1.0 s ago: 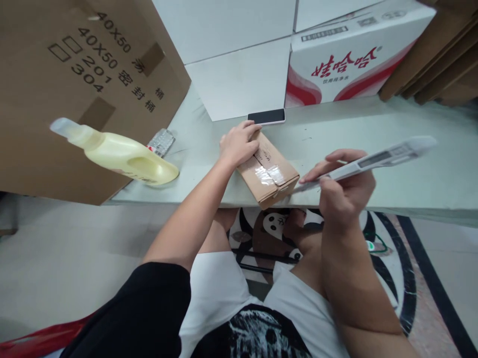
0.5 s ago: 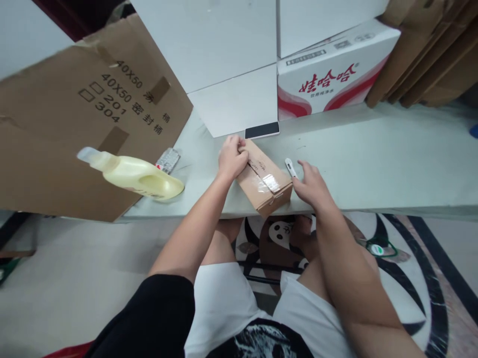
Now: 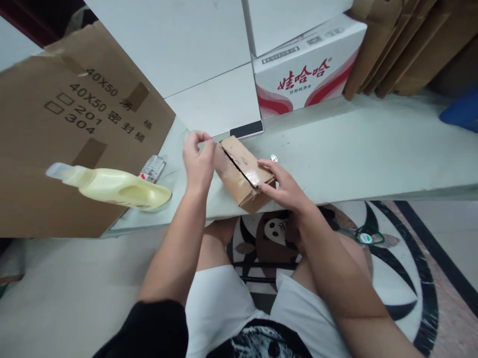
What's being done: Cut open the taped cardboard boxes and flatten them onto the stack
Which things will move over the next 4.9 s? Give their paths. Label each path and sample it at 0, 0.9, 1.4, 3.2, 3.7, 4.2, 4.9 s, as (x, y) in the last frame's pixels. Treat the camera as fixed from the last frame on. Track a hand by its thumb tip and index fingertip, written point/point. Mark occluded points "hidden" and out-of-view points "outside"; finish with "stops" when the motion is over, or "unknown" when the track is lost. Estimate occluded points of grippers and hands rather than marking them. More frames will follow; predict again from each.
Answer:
small brown cardboard box: (243, 175) (209, 171) (215, 171) (221, 202) (244, 238) (219, 211) (203, 167)
left hand: (214, 146)/(214, 145) (183, 198)/(182, 191) (209, 200)/(207, 193) unknown
right hand: (257, 184)/(254, 164) (249, 195)/(246, 186) (243, 193)/(240, 175) (283, 159)/(271, 166) (251, 201)/(244, 190) (273, 163)/(263, 169) (244, 191)/(242, 180)

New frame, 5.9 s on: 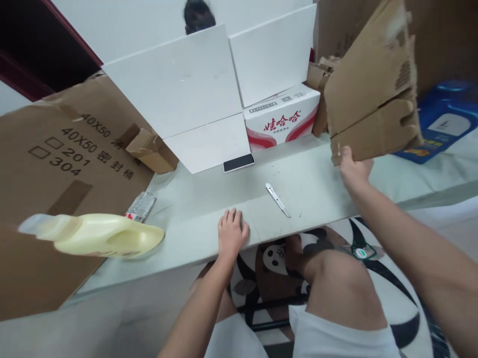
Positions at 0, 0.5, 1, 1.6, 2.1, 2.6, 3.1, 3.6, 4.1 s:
small brown cardboard box: (373, 89) (359, 73) (371, 92) (338, 84) (346, 85) hidden hidden hidden hidden
small brown cardboard box: (153, 151) (153, 151) (153, 151) (153, 151) (153, 151) (153, 151) (153, 151) (153, 148) (159, 162)
left hand: (242, 223)/(241, 212) (242, 224)/(240, 212) (242, 223)/(240, 212) (241, 223)/(239, 212) (240, 223)/(239, 213) (242, 225)/(240, 214) (243, 223)/(241, 215) (166, 160)/(160, 157) (167, 166)/(167, 164)
right hand: (345, 148)/(349, 146) (344, 111)/(358, 110) (355, 129)/(365, 126) (337, 105)/(346, 106) (340, 103)/(350, 107) (305, 138)/(307, 134) (246, 215)/(243, 211) (234, 215)/(232, 213) (236, 213)/(233, 213)

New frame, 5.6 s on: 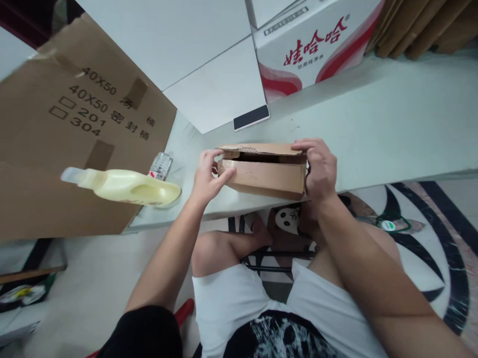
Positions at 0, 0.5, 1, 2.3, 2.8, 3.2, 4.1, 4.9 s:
small brown cardboard box: (263, 169) (251, 160) (254, 152) (267, 164) (265, 166) (264, 165) (265, 165) (257, 162)
white utility knife: (294, 166) (294, 166) (294, 166) (361, 100) (310, 174) (300, 183) (382, 187) (330, 162)
left hand: (233, 168)/(223, 154) (228, 184)/(221, 155) (245, 176)/(253, 179) (259, 145)/(258, 123) (258, 140)/(259, 123) (258, 142)/(258, 120) (252, 146)/(257, 123) (261, 193)/(253, 158)
right hand: (309, 148)/(291, 151) (297, 151)/(288, 152) (287, 164)/(276, 148) (320, 131)/(324, 131) (276, 165)/(277, 171) (270, 171)/(275, 181) (312, 167)/(313, 178) (282, 161)/(280, 142)

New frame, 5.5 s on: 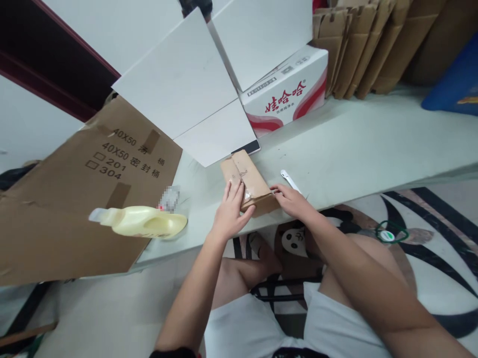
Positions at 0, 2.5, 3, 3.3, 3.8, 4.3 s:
small brown cardboard box: (249, 183) (250, 193) (242, 216) (227, 199) (276, 112) (459, 40)
left hand: (251, 204)/(246, 183) (240, 225)/(240, 218) unknown
right hand: (276, 193)/(267, 190) (279, 180)/(274, 173) (276, 188)/(271, 179) (278, 180)/(281, 166) (306, 160)/(305, 161) (387, 138)/(384, 152)

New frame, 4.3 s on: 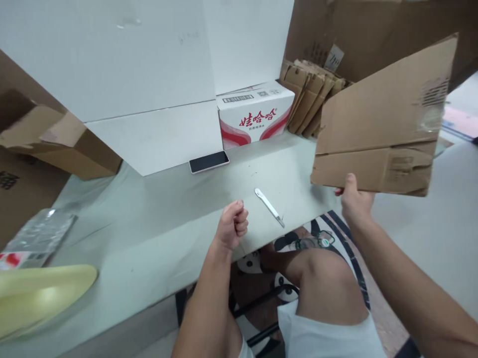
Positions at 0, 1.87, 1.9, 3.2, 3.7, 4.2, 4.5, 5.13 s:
small brown cardboard box: (63, 142) (63, 142) (63, 142) (63, 142) (102, 166) (142, 192) (168, 208) (211, 208)
white utility knife: (269, 206) (269, 206) (269, 206) (269, 206) (243, 199) (245, 203) (248, 201) (285, 189)
left hand: (245, 203)/(234, 214) (244, 193)/(238, 208) (244, 193)/(237, 207) (130, 166)/(127, 174) unknown

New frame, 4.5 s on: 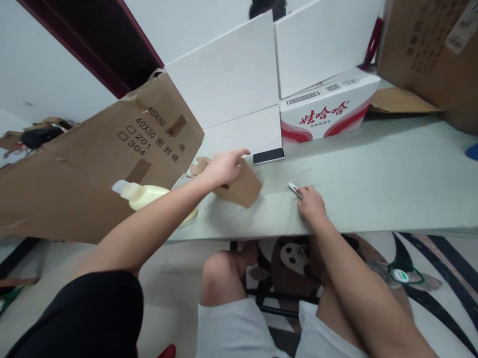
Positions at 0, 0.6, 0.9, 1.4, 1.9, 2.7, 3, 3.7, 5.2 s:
small brown cardboard box: (233, 181) (264, 189) (275, 194) (276, 189) (277, 187) (257, 177) (251, 171) (267, 176) (274, 175)
white utility knife: (296, 191) (338, 178) (311, 174) (296, 171) (309, 178) (320, 186) (282, 191) (263, 172) (284, 194)
left hand: (239, 168)/(251, 156) (234, 175)/(236, 169) (242, 184)/(244, 178) (237, 188)/(253, 182) (249, 198)/(249, 175) (224, 184)/(227, 182) (229, 182)/(238, 187) (261, 190)/(262, 190) (279, 199)/(272, 181)
right hand: (301, 198)/(296, 191) (312, 182)/(309, 179) (312, 186)/(309, 191) (305, 180)/(305, 160) (308, 183)/(319, 162) (312, 184)/(310, 178) (274, 201)/(270, 183) (279, 203)/(266, 190) (303, 194)/(296, 197)

